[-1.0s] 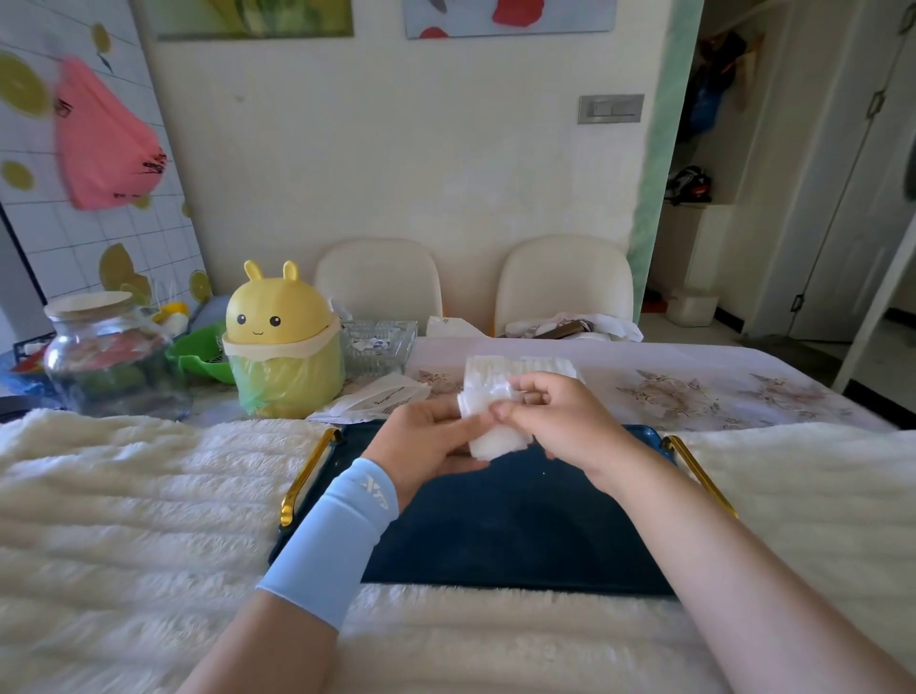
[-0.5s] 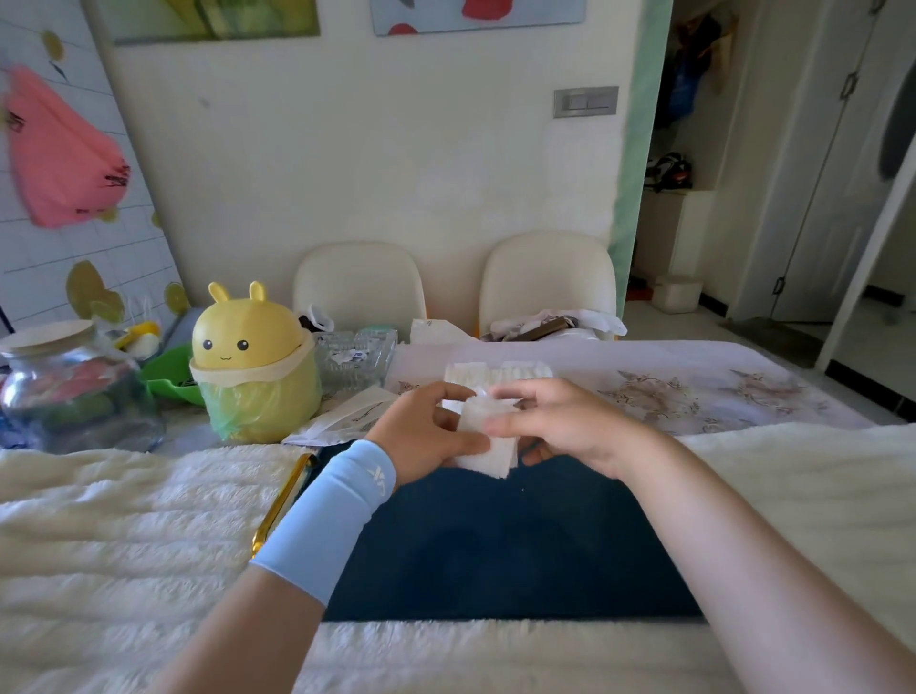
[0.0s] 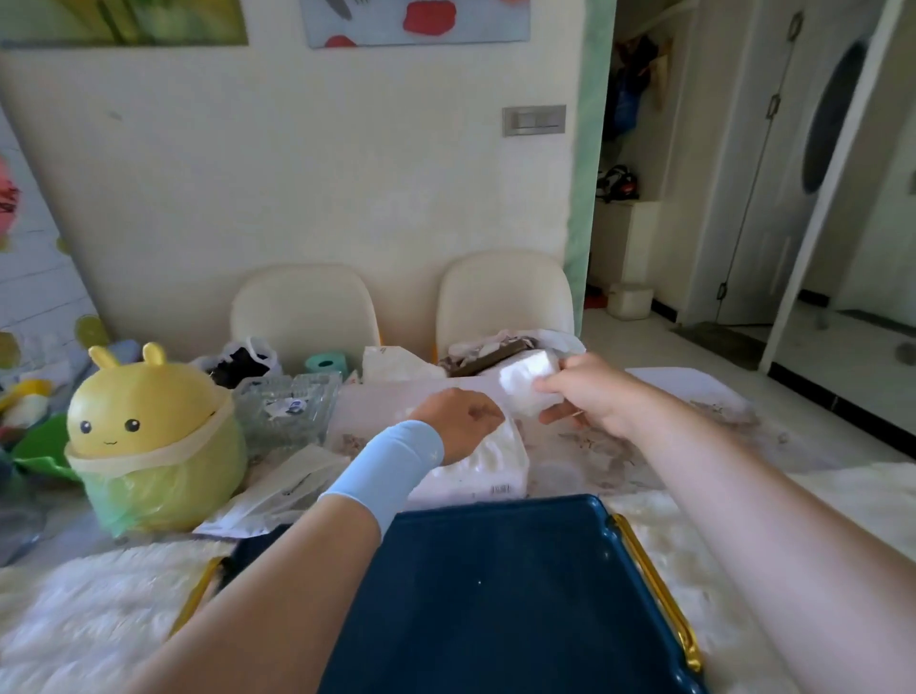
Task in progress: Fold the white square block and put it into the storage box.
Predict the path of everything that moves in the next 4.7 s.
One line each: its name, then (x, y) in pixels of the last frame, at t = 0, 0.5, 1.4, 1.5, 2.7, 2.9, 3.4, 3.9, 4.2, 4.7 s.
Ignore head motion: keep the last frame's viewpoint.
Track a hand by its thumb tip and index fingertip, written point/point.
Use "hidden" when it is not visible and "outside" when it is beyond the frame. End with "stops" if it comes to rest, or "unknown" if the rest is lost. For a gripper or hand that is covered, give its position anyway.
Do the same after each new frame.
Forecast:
white folded square pad: (528, 382) (517, 426) hidden hidden hidden hidden hidden hidden hidden hidden
white storage box with hinged lid: (475, 468) (475, 468) (475, 468) (475, 468) (475, 468) (475, 468) (475, 468) (452, 455) (449, 442) (446, 457)
left hand: (498, 410)/(505, 414) (509, 452)/(485, 431) (496, 455)/(483, 447) (488, 451)/(476, 445) (433, 451)/(435, 421) (434, 449)/(435, 417) (443, 441)/(435, 414) (403, 387)/(398, 406) (382, 367)/(389, 377) (393, 387)/(412, 396)
right hand: (530, 383)/(536, 377) (527, 418)/(524, 428) (510, 447)/(525, 425) (517, 435)/(518, 419) (457, 438)/(469, 407) (452, 436)/(459, 406) (453, 436)/(457, 410) (510, 408)/(500, 412) (510, 408)/(508, 376) (532, 431)/(486, 406)

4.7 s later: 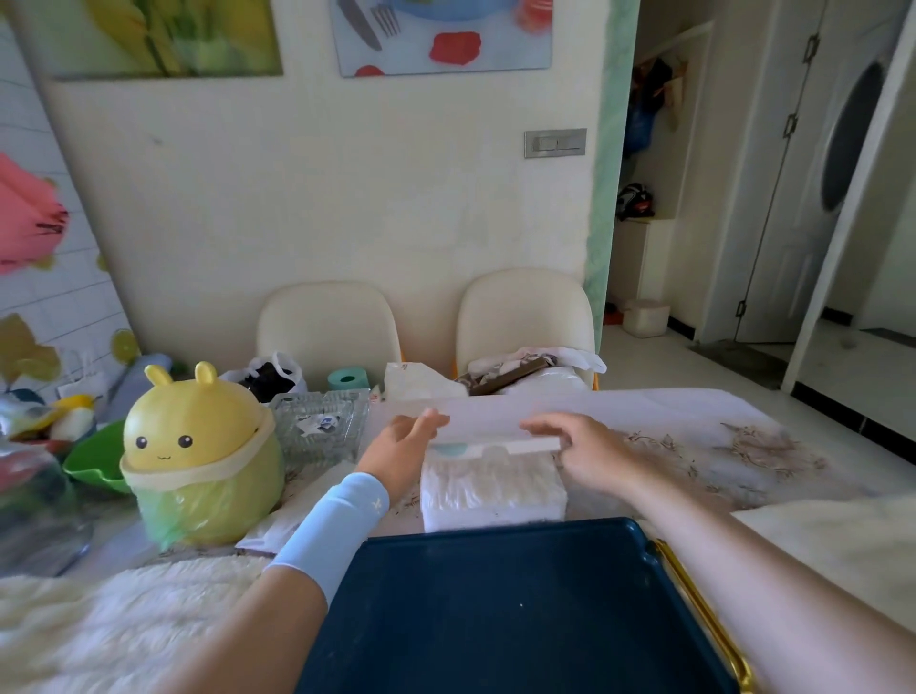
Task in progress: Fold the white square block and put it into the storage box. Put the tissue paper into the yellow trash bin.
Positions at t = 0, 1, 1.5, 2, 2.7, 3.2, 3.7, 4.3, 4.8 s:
white storage box with hinged lid: (492, 481) (479, 492) (468, 490) stops
yellow bunny trash bin: (203, 461) (203, 461) (219, 474) (190, 468) (174, 479) stops
white tissue paper: (291, 515) (291, 515) (291, 515) (291, 515) (303, 527) (336, 478) (329, 445) (183, 423) (172, 443)
left hand: (431, 408)/(447, 416) (477, 495)/(473, 472) (206, 401)/(206, 380) (174, 396)/(179, 380) (304, 470)/(309, 464) (353, 485)/(335, 458) (284, 450)/(309, 403) (137, 405)/(164, 393) (155, 454)/(168, 433)
right hand: (567, 453)/(520, 427) (481, 497)/(476, 458) (253, 427)/(244, 387) (167, 409)/(197, 361) (351, 505)/(328, 483) (370, 470)/(356, 477) (372, 431)/(331, 389) (224, 416)/(200, 389) (201, 449)/(206, 452)

